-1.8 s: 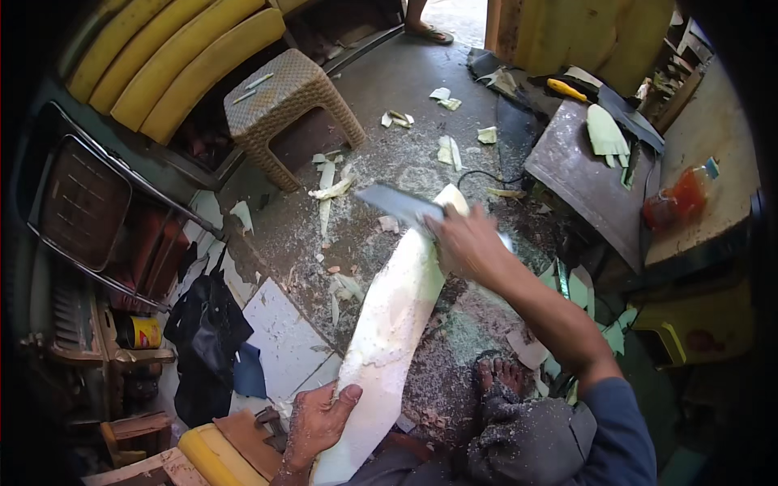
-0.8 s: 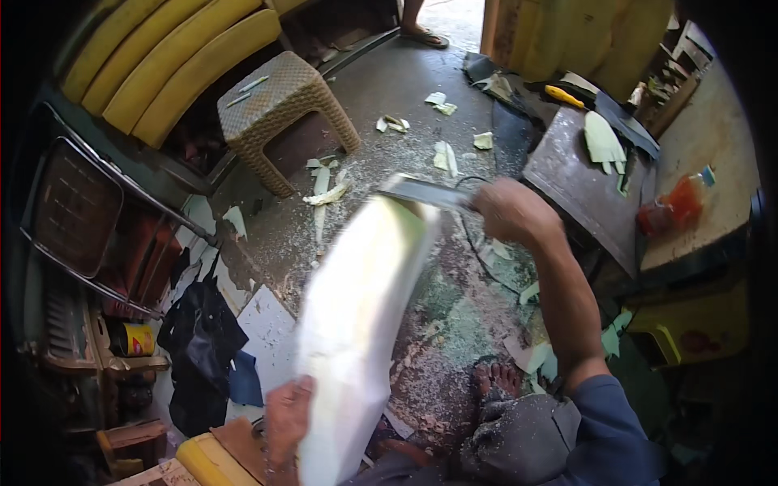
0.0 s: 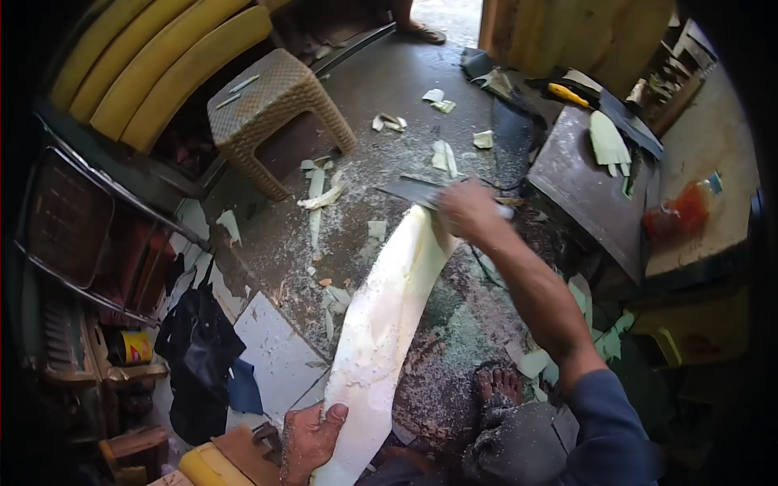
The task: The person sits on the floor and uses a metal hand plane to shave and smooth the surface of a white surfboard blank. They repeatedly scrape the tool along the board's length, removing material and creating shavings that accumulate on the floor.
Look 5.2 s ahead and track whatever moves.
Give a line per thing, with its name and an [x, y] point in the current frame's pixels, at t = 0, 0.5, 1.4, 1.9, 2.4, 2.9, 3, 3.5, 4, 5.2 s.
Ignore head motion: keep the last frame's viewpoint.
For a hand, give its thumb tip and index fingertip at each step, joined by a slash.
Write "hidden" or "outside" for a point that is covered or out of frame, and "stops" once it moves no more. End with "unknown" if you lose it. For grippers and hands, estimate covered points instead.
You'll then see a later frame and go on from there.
white shaped foam blank: [377, 340] [376, 325] [352, 320] [355, 331] [350, 350] [354, 357] [352, 368] [346, 363] [346, 362] [349, 352]
flat metal scraping tool: [432, 194] [429, 180] [421, 185] [330, 280] [354, 240] [310, 281] [298, 367] [295, 331] [294, 320] [310, 285]
left hand: [342, 406]/[342, 405] [339, 406]/[336, 405] [317, 400]/[320, 409] [330, 400]/[329, 403] [327, 399]/[320, 412] [332, 383]/[324, 401] [328, 389]/[326, 401] stops
right hand: [451, 214]/[452, 211] [458, 201]/[457, 195] [464, 211]/[458, 206] [394, 306]/[352, 289] [418, 280]/[372, 245] [380, 287]/[344, 259] [371, 341]/[325, 324] [371, 320]/[331, 294] [360, 312]/[319, 296] [371, 299]/[338, 273]

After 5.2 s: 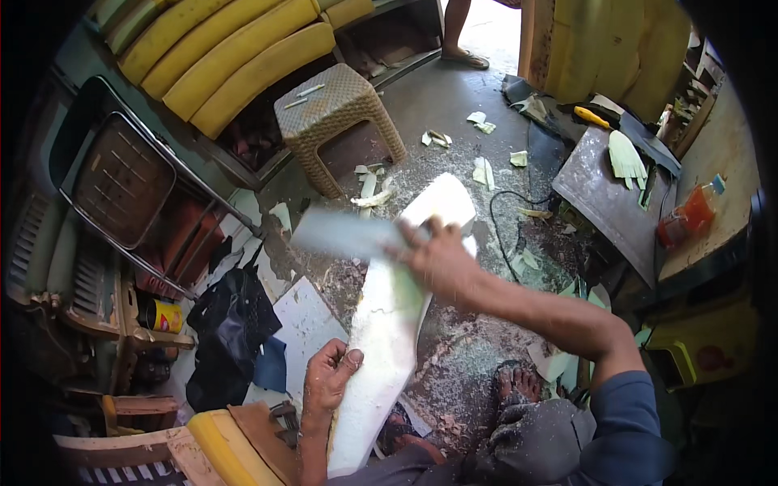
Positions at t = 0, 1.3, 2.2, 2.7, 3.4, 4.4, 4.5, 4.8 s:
white shaped foam blank: [387, 322] [382, 311] [377, 305] [392, 293] [357, 299] [362, 277] [359, 277] [359, 297]
flat metal scraping tool: [371, 238] [411, 186] [372, 241] [510, 218] stops
left hand: [360, 352]/[352, 364] [336, 350]/[331, 365] [335, 361]/[329, 374] [344, 365]/[339, 370] [286, 306]/[283, 303] [283, 286]/[282, 300] [284, 283]/[281, 302] [303, 283]/[303, 310]
right hand: [411, 279]/[386, 254] [426, 232]/[408, 212] [417, 241]/[410, 225] [366, 329]/[344, 313] [367, 272]/[359, 248] [511, 242]/[525, 222] [509, 246]/[522, 225] [495, 242]/[504, 216]

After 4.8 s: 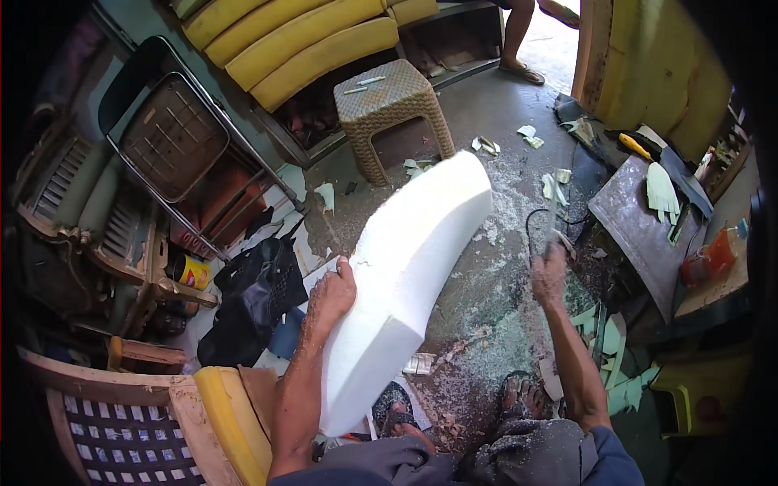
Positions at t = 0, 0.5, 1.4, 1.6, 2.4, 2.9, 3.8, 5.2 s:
white shaped foam blank: [399, 279] [399, 297] [414, 296] [428, 282] [443, 285] [452, 298] [468, 290] [439, 295]
flat metal scraping tool: [551, 231] [389, 217] [486, 256] [532, 269] [559, 223] [519, 274] [549, 246] [491, 291]
left hand: [348, 256]/[342, 282] [368, 345]/[374, 332] [388, 319]/[392, 299] [418, 320]/[416, 318] [395, 331]/[424, 275] [438, 355]/[440, 292] [443, 349]/[437, 292] [442, 332]/[434, 279]
right hand: [536, 253]/[549, 229] [398, 243]/[412, 215] [497, 297]/[505, 265] [534, 309]/[544, 265] [550, 263]/[558, 235] [516, 305]/[515, 276] [526, 298]/[525, 271] [519, 313]/[508, 286]

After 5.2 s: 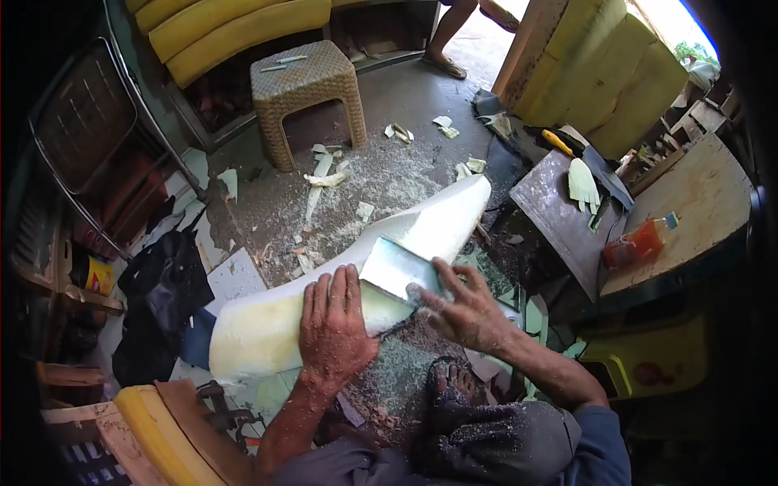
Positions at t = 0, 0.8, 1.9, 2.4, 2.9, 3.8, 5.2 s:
flat metal scraping tool: [416, 279] [419, 273] [435, 243] [420, 267] [477, 223] [423, 270] [538, 267]
left hand: [365, 326]/[352, 269] [358, 330]/[340, 268] [359, 324]/[334, 261] [346, 332]/[332, 268] [340, 333]/[336, 268] [319, 333]/[321, 267] [316, 357]/[319, 300]
right hand: [442, 300]/[430, 273] [452, 276]/[438, 259] [459, 263]/[450, 243] [462, 267]/[447, 252] [474, 269]/[468, 259] [453, 292]/[444, 279] [526, 291]/[538, 274]

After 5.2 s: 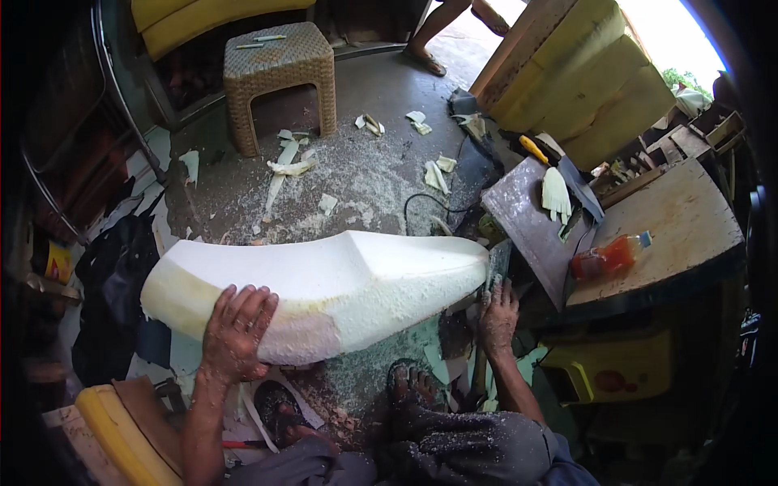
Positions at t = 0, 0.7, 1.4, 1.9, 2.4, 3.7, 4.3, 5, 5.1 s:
white shaped foam blank: [319, 294] [313, 268] [295, 268] [291, 261] [306, 266] [302, 301] stops
flat metal scraping tool: [497, 270] hidden hidden [466, 262] [390, 269] [360, 303] [347, 272] [339, 267] [321, 240]
left hand: [268, 361]/[270, 300] [261, 297]/[242, 257] [328, 354]/[334, 332] [182, 280]/[165, 264] [319, 381]/[286, 375] [295, 277]/[283, 241] stops
right hand: [484, 293]/[496, 276] [440, 236]/[456, 206] [423, 298]/[429, 277] [467, 299]/[473, 275] [378, 292]/[387, 279] [365, 329]/[358, 313] [352, 308]/[349, 297] [338, 292]/[336, 282] [324, 271]/[322, 263]

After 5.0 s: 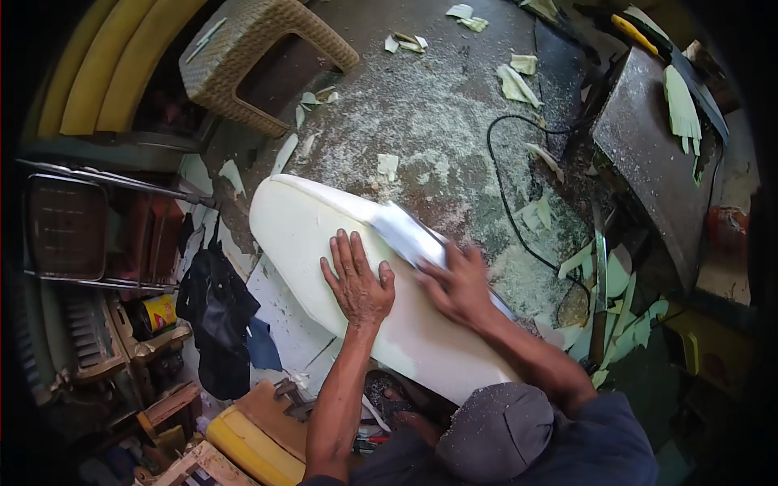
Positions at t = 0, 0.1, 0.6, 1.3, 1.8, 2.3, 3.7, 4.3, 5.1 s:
flat metal scraping tool: [423, 247] [394, 218] [403, 232] [402, 235] [397, 225] [396, 229] [402, 214] [472, 274] [527, 255]
right hand: [426, 280]/[424, 264] [406, 258]/[403, 244] [413, 272]/[412, 255] [411, 271]/[408, 255] [411, 269]/[411, 252] [405, 267]/[401, 249] [415, 237]/[409, 228] [487, 302]/[475, 287] [533, 280]/[529, 264]

